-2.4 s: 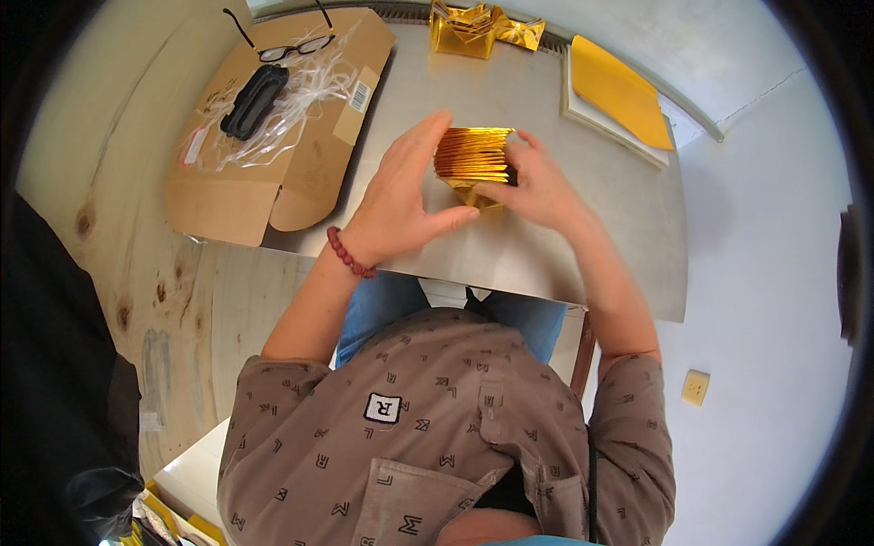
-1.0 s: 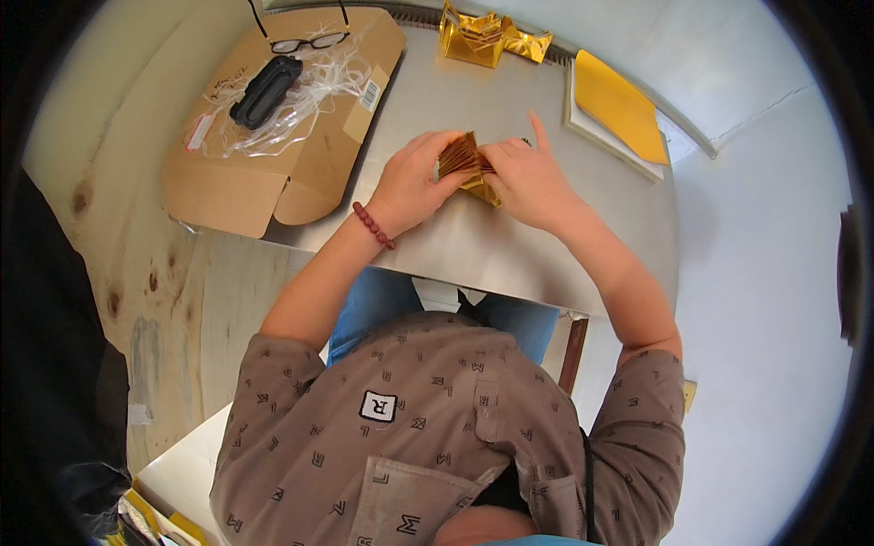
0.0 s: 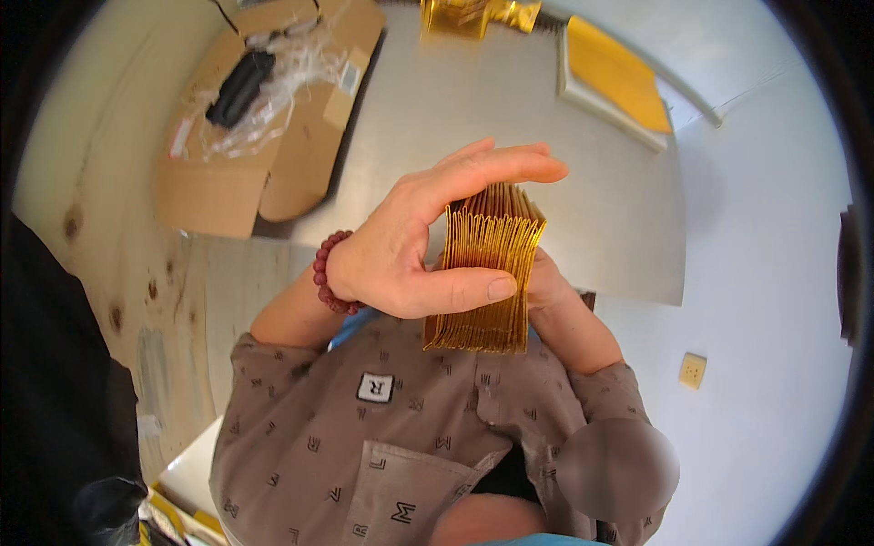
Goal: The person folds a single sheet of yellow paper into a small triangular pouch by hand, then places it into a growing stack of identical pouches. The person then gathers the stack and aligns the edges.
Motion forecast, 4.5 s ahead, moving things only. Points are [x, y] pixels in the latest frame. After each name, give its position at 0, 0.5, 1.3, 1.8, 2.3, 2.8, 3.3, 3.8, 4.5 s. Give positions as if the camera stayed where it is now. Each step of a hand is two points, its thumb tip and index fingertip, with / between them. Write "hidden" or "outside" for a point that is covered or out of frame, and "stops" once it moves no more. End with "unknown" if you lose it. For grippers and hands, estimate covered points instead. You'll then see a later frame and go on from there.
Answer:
stack of folded gold paper pouches: [485, 266] [476, 327] [473, 340] [474, 326] [470, 326] [470, 326] [468, 327] [460, 323] [461, 331]
left hand: [495, 301]/[540, 159] [477, 321]/[522, 271] [492, 320]/[524, 294] [488, 333]/[522, 271] [489, 331]/[510, 282] [489, 337]/[498, 286] [486, 330]/[501, 289] [490, 293]/[494, 280] [515, 311]/[523, 314]
right hand: [503, 269]/[448, 224] [479, 321]/[439, 302] [478, 342]/[436, 301] [470, 325]/[428, 305] [470, 330]/[427, 309] [485, 338]/[441, 317] [471, 335]/[453, 335] [471, 342]/[455, 345] [463, 348]/[424, 315]

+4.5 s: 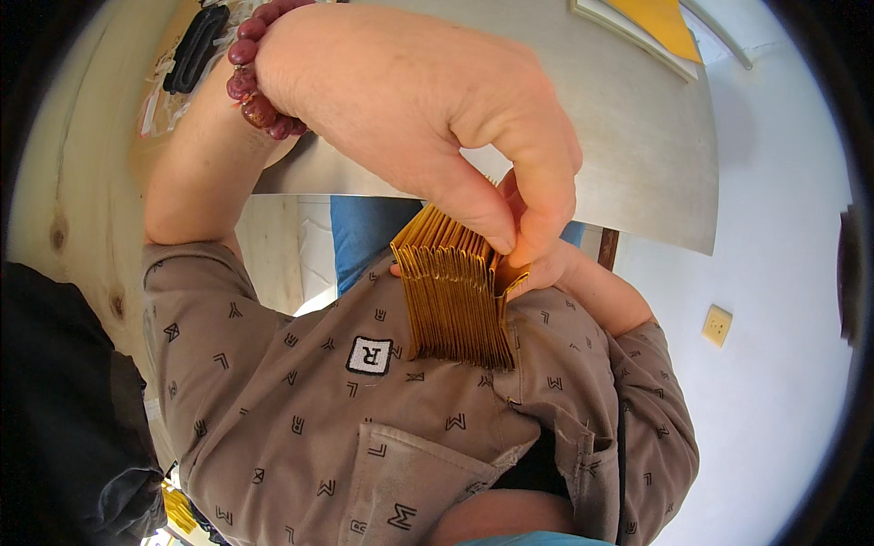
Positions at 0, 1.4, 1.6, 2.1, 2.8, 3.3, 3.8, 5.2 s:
stack of folded gold paper pouches: [456, 284] [453, 285] [452, 284] [456, 272] [506, 128] [504, 60] [509, 41] [509, 48]
left hand: [513, 270]/[525, 273] [487, 231]/[492, 235] [479, 224]/[489, 232] [463, 287]/[513, 241] [398, 84]/[423, 21] [502, 94]/[476, 20] [496, 52]/[491, 24] [494, 53]/[479, 34]
right hand: [466, 298]/[421, 260] [465, 290]/[431, 274] [465, 288]/[444, 284] [473, 287]/[455, 285] [516, 171]/[496, 147] [538, 78]/[516, 34] [540, 59]/[515, 18] [527, 61]/[515, 14]

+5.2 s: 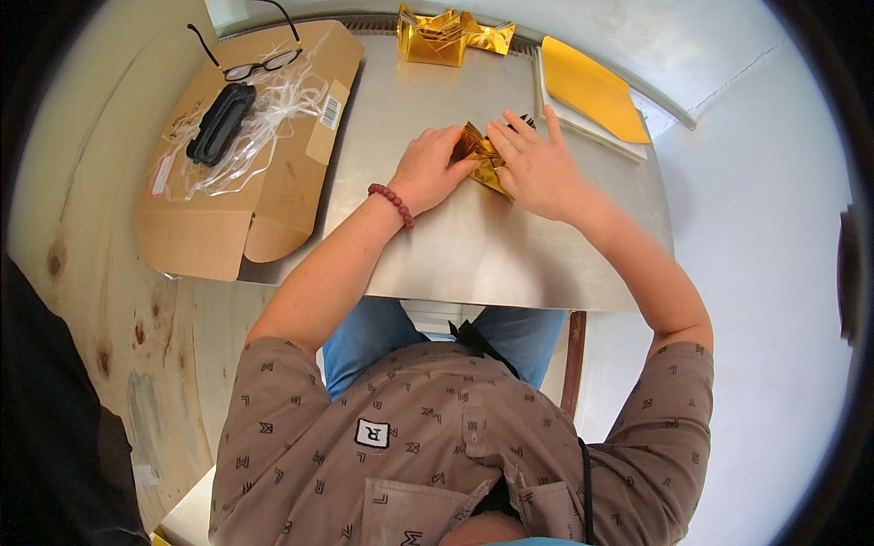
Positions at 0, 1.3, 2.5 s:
stack of folded gold paper pouches: [488, 158] [478, 154] [467, 122]
left hand: [476, 163]/[463, 146] [460, 160]/[462, 130] [442, 146]/[446, 134]
right hand: [503, 170]/[493, 126] [492, 162]/[489, 142] [456, 172]/[465, 133]

